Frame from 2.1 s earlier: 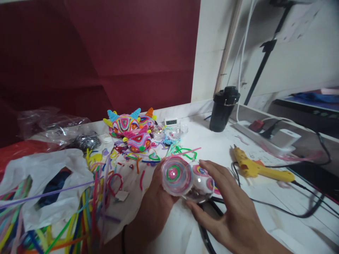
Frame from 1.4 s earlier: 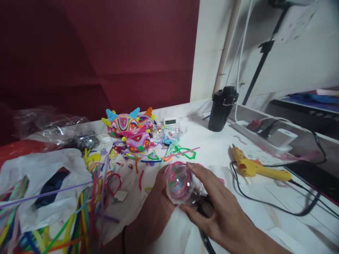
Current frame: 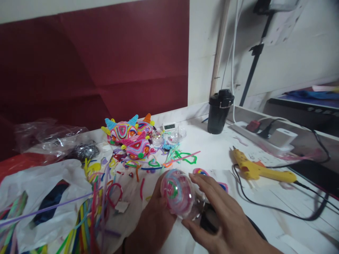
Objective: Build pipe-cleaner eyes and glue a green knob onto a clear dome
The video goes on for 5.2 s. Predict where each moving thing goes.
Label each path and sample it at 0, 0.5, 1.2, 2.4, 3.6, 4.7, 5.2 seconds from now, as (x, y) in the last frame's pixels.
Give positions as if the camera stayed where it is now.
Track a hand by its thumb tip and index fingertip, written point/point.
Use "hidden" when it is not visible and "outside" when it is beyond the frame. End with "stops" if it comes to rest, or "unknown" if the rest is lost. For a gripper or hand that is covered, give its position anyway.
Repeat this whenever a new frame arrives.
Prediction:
clear plastic dome: (186, 198) (185, 198) (184, 198) (179, 199) (176, 195) (181, 192) (179, 191)
left hand: (164, 193)/(172, 175) (164, 193)/(170, 172) (170, 196)/(172, 174) (185, 222)/(172, 179) (183, 217)/(169, 176) (174, 199)/(165, 173) (183, 201)/(171, 174)
right hand: (188, 214)/(193, 179) (191, 215)/(196, 178) (187, 217)/(192, 181) (185, 214)/(188, 183) (182, 219)/(190, 178) (184, 210)/(188, 173) (183, 208)/(185, 175)

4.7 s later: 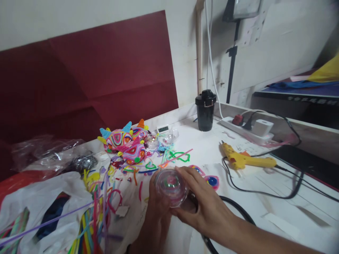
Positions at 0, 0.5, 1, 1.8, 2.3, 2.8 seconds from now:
dome with pink pipe-cleaner spiral: (170, 186) (169, 185) (172, 184) (141, 180) (139, 181) (138, 184)
clear plastic dome: (172, 188) (173, 187) (175, 182) (197, 149) (191, 170) (176, 215)
left hand: (167, 196)/(160, 173) (174, 195)/(164, 173) (162, 178)/(166, 167) (141, 175)/(139, 170) (138, 172)/(137, 167) (142, 212)/(144, 197)
right hand: (178, 205)/(176, 170) (177, 203)/(176, 173) (173, 201)/(173, 170) (193, 159)/(195, 144) (188, 187)/(184, 159) (181, 253)/(164, 201)

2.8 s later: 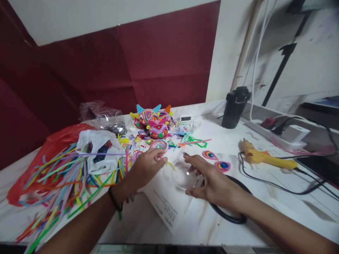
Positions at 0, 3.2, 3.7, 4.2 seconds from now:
clear plastic dome: (185, 176) (171, 185) stops
red pipe cleaner: hidden (118, 191) (117, 192) (123, 205)
left hand: (166, 159)/(167, 153) (122, 202)/(118, 196) (122, 201)/(118, 204) (126, 204)/(116, 217)

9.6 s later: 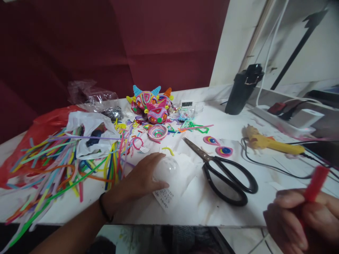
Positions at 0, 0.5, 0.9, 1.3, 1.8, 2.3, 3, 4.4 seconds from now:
clear plastic dome: (166, 170) (166, 170) (161, 162) (175, 153) stops
red pipe cleaner: hidden hidden hidden (262, 186) (248, 179) (239, 177) (235, 178) (235, 176)
left hand: (167, 185)/(164, 156) (168, 183)/(166, 155) (166, 174)/(162, 147) (179, 166)/(174, 139) (177, 163)/(172, 140) (175, 167)/(170, 142) (176, 168)/(168, 141) (173, 159)/(169, 140)

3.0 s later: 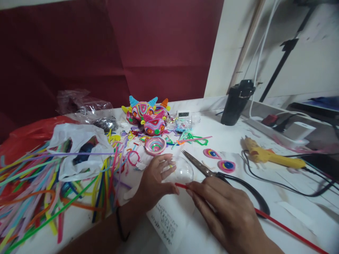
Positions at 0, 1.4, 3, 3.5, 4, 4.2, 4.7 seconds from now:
red pipe cleaner: (256, 211) (254, 208) hidden hidden hidden (236, 202) (243, 203)
left hand: (181, 194)/(170, 158) (176, 181)/(170, 156) (178, 199)/(175, 161) (179, 198)/(174, 161) (181, 191)/(173, 158) (184, 192)/(175, 160) (174, 170)/(176, 163)
right hand: (196, 194)/(188, 191) (193, 187)/(188, 188) unknown

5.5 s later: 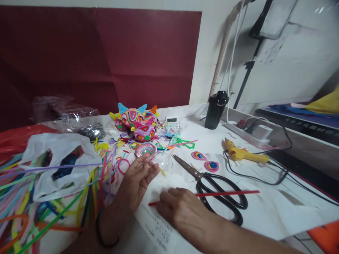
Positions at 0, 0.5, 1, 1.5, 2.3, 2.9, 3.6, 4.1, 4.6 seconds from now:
clear plastic dome: (161, 165) (166, 173) (165, 171) (163, 173) (162, 174) (156, 173) (154, 172) (156, 171) (155, 169)
pink, yellow and blue pipe-cleaner eye: (199, 156) (199, 156) (199, 156) (199, 156) (194, 152) (165, 171) (162, 172) (163, 171) (160, 164)
left hand: (151, 164)/(148, 157) (156, 170)/(151, 158) (157, 168)/(157, 157) (155, 168)/(159, 158) (158, 174)/(158, 158) (164, 181)/(154, 159) (165, 184)/(153, 157) (157, 170)/(154, 158) (155, 163)/(150, 157)
right hand: (161, 211)/(163, 217) (168, 187)/(169, 157) (163, 188)/(168, 159) (198, 150)/(198, 147) (191, 152)/(193, 151) (166, 181)/(172, 168) (162, 182)/(168, 168) (162, 181)/(166, 169) (166, 167)/(169, 163)

